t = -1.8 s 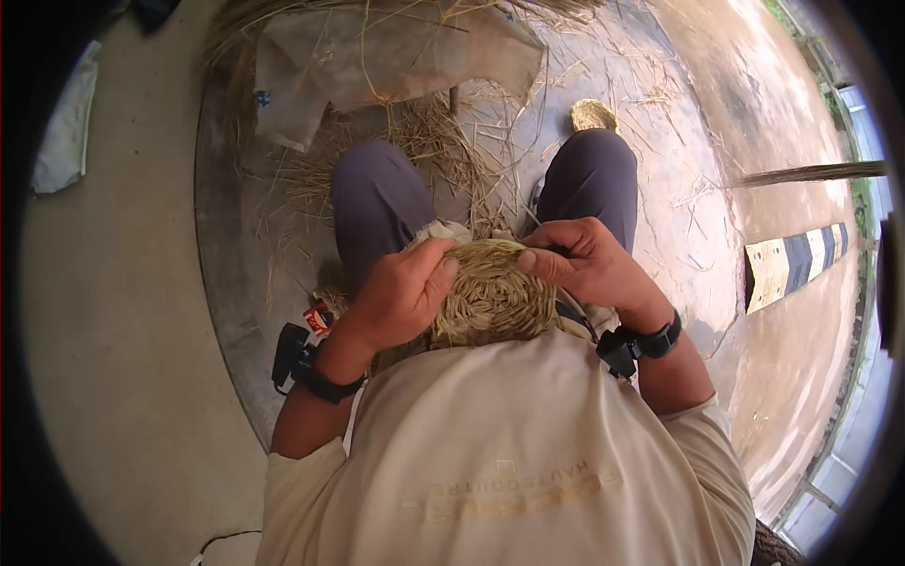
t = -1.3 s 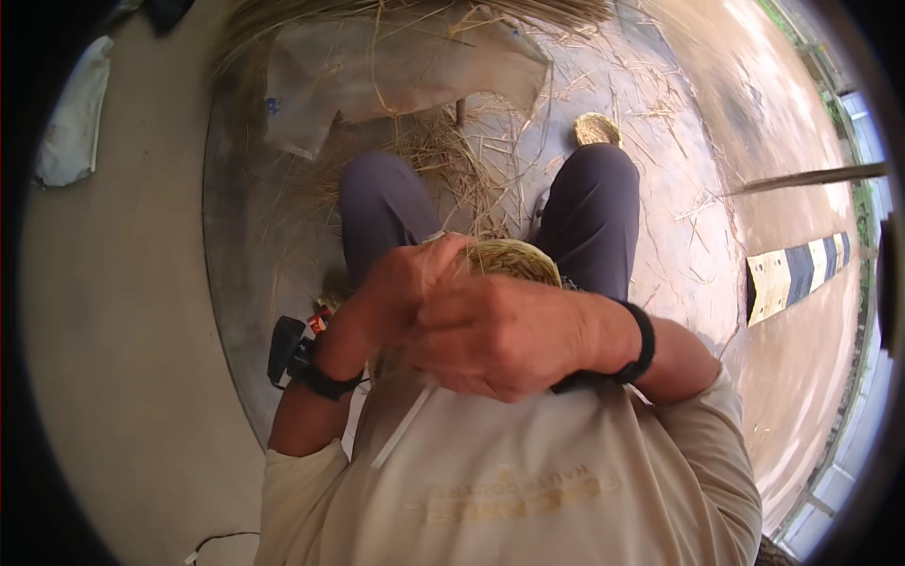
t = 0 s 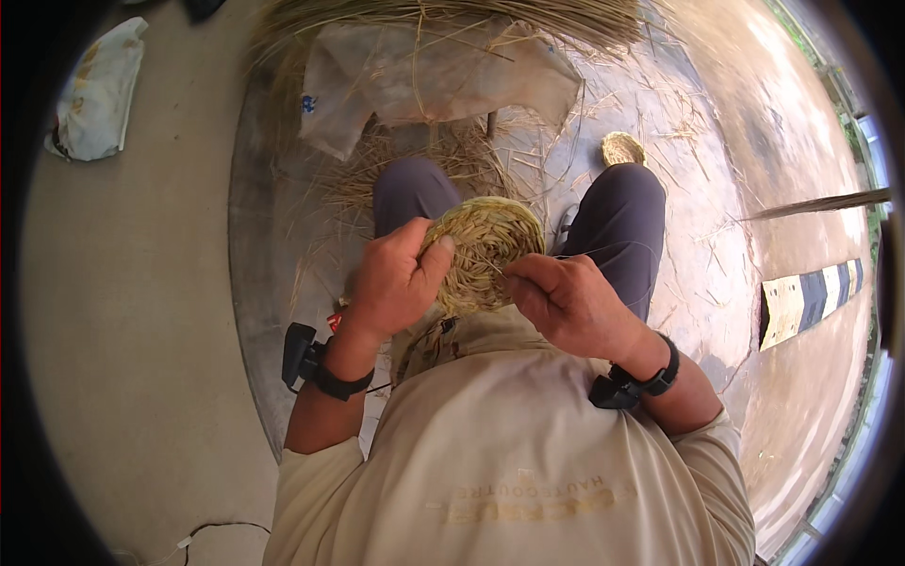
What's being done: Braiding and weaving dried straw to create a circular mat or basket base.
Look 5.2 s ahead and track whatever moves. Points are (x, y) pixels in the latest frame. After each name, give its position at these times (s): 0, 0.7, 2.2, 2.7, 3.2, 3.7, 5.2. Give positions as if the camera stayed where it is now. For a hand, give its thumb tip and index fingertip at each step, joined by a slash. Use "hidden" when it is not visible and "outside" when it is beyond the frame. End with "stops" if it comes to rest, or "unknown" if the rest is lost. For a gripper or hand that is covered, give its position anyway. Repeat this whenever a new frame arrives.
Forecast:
coiled straw basket base: (482, 252) (511, 252) (345, 254) (508, 300) (511, 293) (511, 298) (421, 218)
metal needle with thread: (493, 267) hidden hidden (505, 193) (633, 181) hidden hidden
left hand: (448, 239)/(440, 240) (480, 262)/(464, 263) (314, 255)/(305, 243) (483, 276)/(493, 243) (486, 265)/(506, 232) (468, 272)/(476, 252) (387, 208)/(385, 214)
right hand: (515, 287)/(508, 280) (492, 268)/(490, 267) (816, 232)/(825, 213) (534, 228)/(512, 209) (606, 186)/(578, 204) (532, 261)/(547, 277) (795, 244)/(788, 226)

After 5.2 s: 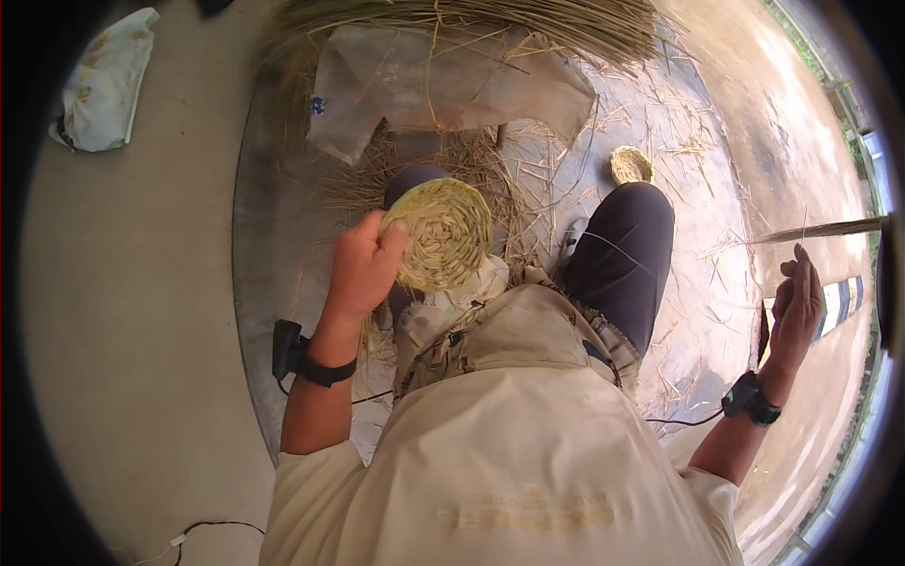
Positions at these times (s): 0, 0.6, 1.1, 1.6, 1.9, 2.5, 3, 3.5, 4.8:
coiled straw basket base: (437, 235) (494, 262) (518, 263) (523, 294) (551, 311) (367, 248) (521, 323) (519, 319) (514, 297)
metal needle with thread: hidden (506, 285) (502, 257) (498, 230) (550, 176) hidden hidden (647, 200) hidden
left hand: (402, 224)/(399, 230) (458, 251)/(454, 247) (484, 269)/(480, 260) (498, 297)/(497, 283) (521, 318)/(530, 300) (334, 240)/(331, 223) (495, 286)/(519, 254) (492, 284)/(522, 253) (479, 290)/(478, 277)
right hand: (804, 263)/(797, 246) (520, 298)/(516, 291) (511, 288)/(513, 293) (540, 267)/(549, 258) (544, 190)/(550, 210) (811, 244)/(806, 219) (532, 257)/(504, 232) (613, 203)/(584, 229) (476, 393)/(457, 379)

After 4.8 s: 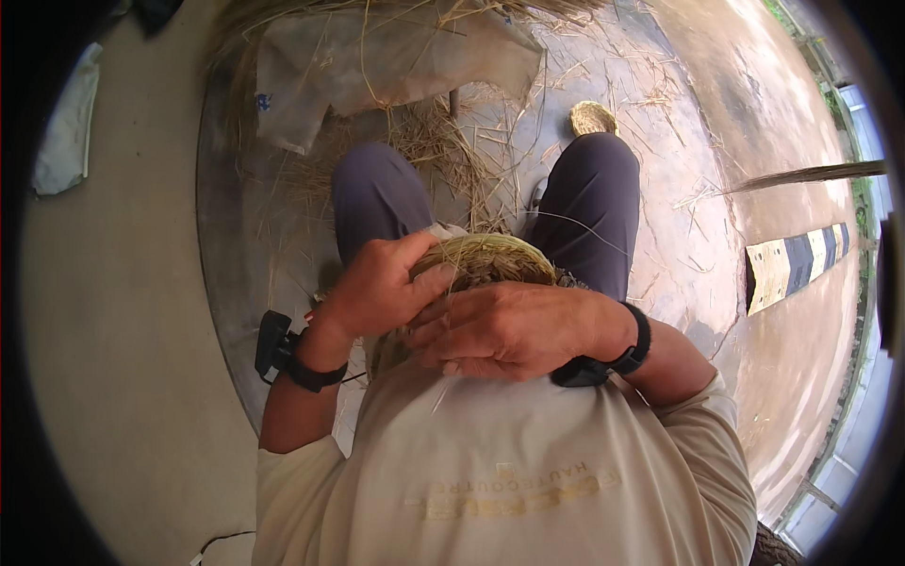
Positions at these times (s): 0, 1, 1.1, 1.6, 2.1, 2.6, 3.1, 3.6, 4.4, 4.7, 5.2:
coiled straw basket base: (485, 269) (471, 238) (475, 240) (480, 229) (480, 250) (519, 284) (402, 256) (488, 285) (518, 297) (518, 286) (685, 205)
metal needle with thread: hidden (478, 254) (479, 259) (451, 224) (423, 190) (509, 149) hidden hidden hidden hidden hidden
left hand: (447, 266)/(446, 252) (427, 226)/(419, 221) (433, 229)/(424, 225) (439, 243)/(432, 235) (448, 252)/(434, 246) (485, 283)/(477, 273) (353, 252)/(351, 230) (437, 257)/(450, 219) (488, 262)/(511, 232) (451, 232)/(465, 192) (391, 57)/(394, 27)
right hand: (455, 375)/(434, 362) (497, 278)/(491, 269) (498, 280)/(492, 272) (467, 254)/(465, 260) (497, 269)/(502, 263) (491, 186)/(489, 191) (755, 166)/(743, 139) (643, 196)/(611, 173) (546, 170)/(535, 199) (516, 241)/(528, 236) (703, 198)/(683, 181)

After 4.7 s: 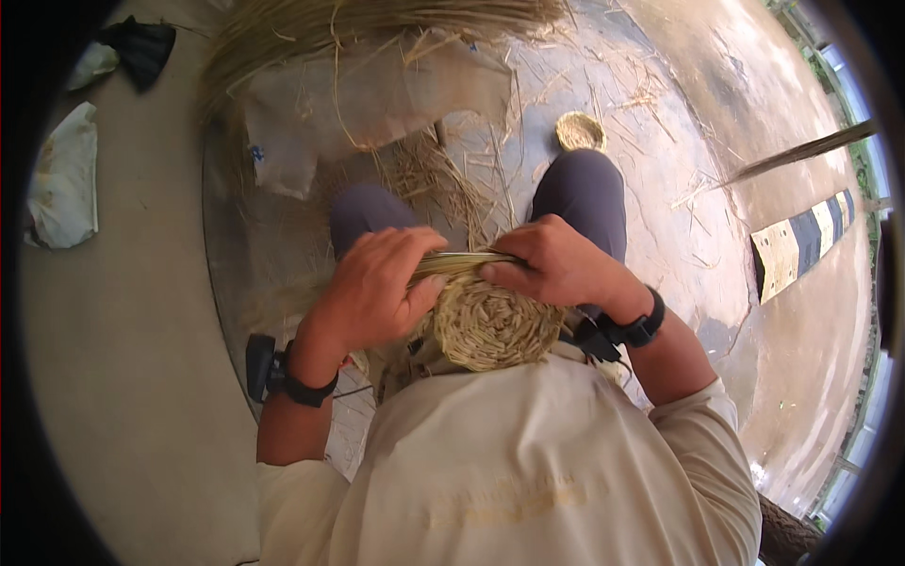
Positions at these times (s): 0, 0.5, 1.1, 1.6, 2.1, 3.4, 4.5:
coiled straw basket base: (496, 314) (668, 205) (642, 219) (633, 215) (635, 215) (627, 211) (625, 211)
small bunch of straw stalks: hidden hidden hidden (414, 33) (411, 27) (389, 83) (386, 64)
left hand: (425, 270)/(434, 231) (355, 107)/(354, 77) (433, 34)/(436, 26) (428, 46)/(441, 31) (413, 35)/(432, 18) (422, 114)/(433, 94) (415, 76)/(413, 63)
right hand: (490, 271)/(504, 263) (686, 195)/(663, 181) (685, 207)/(664, 202) (680, 203)/(657, 196) (683, 205)/(661, 200) (677, 201)/(656, 199) (674, 201)/(654, 198)

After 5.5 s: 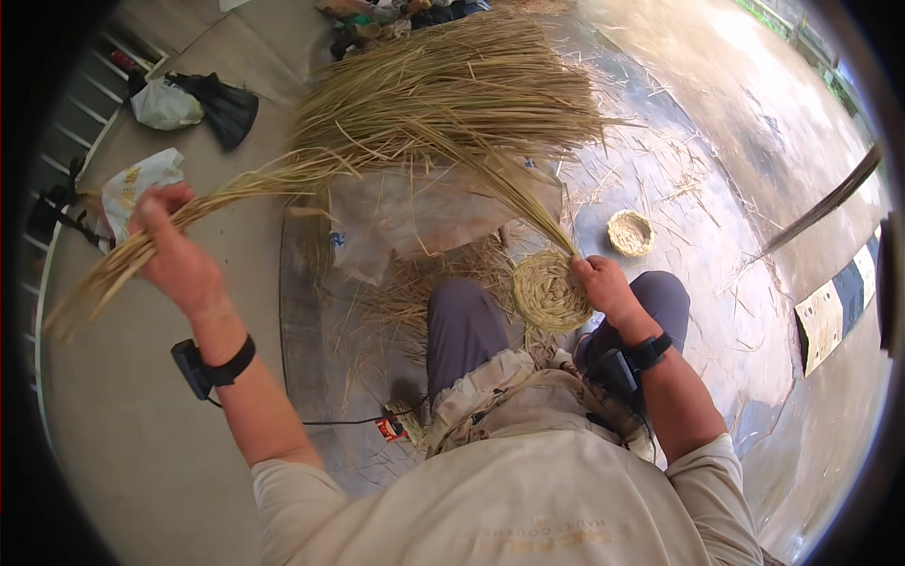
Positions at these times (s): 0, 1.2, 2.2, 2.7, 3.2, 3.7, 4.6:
coiled straw basket base: (552, 291) (584, 346) (534, 398) (538, 402) (537, 403) (533, 401) (531, 399)
metal needle with thread: hidden hidden hidden (503, 331) (506, 341) (524, 328) hidden
small bunch of straw stalks: (198, 208) (500, 351) (473, 389) (471, 394) (456, 376) (446, 369) (444, 367)
left hand: (153, 199)/(176, 184) (520, 362)/(502, 349) (506, 394)/(497, 367) (515, 396)/(498, 379) (500, 383)/(481, 357) (483, 368)/(461, 367) (487, 365)/(479, 352)
right hand: (576, 258)/(582, 277) (606, 327)/(617, 319) (537, 363)/(545, 352) (520, 357)/(529, 347) (522, 349)/(534, 345) (521, 340)/(541, 343) (517, 349)/(536, 367)

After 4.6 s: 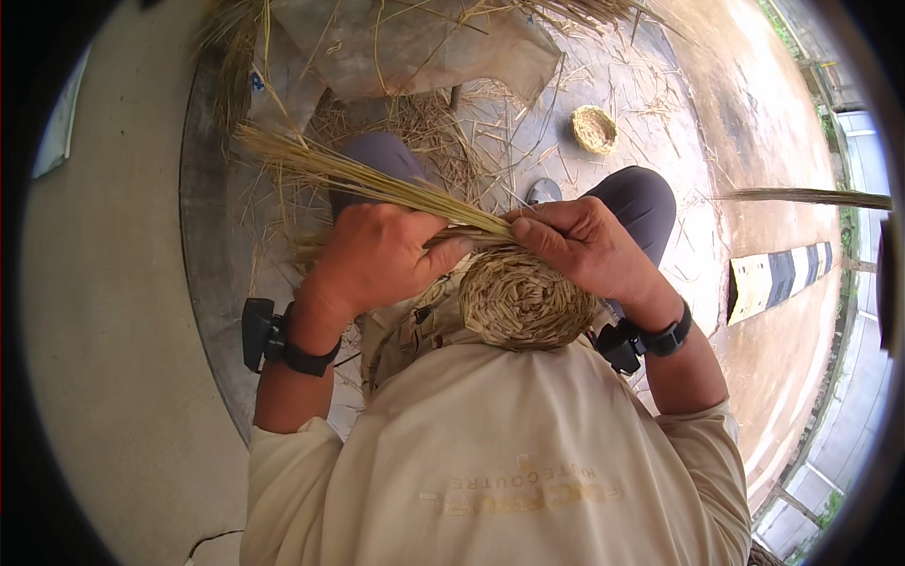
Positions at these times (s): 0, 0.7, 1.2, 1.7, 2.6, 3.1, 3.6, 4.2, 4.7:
coiled straw basket base: (526, 296) (525, 299) (524, 304) (526, 307) (544, 273) (498, 244) (358, 160) (485, 216) (495, 207)
metal needle with thread: hidden (511, 211) (529, 221) (512, 222) (562, 231) (588, 236) (543, 239) (484, 244) (480, 231)
left hand: (467, 244)/(451, 224) (480, 252)/(471, 228) (440, 309)/(436, 274) (490, 278)/(482, 243) (508, 265)/(507, 245) (457, 208)/(448, 212) (310, 158)/(309, 166) (434, 208)/(425, 213) (461, 217)/(447, 209)
right hand: (515, 226)/(532, 253) (511, 237)/(523, 257) (512, 249)/(500, 248) (518, 261)/(514, 247) (500, 369)/(472, 355) (636, 271)/(614, 254) (764, 265)/(755, 248) (505, 275)/(493, 257) (498, 260)/(485, 251)

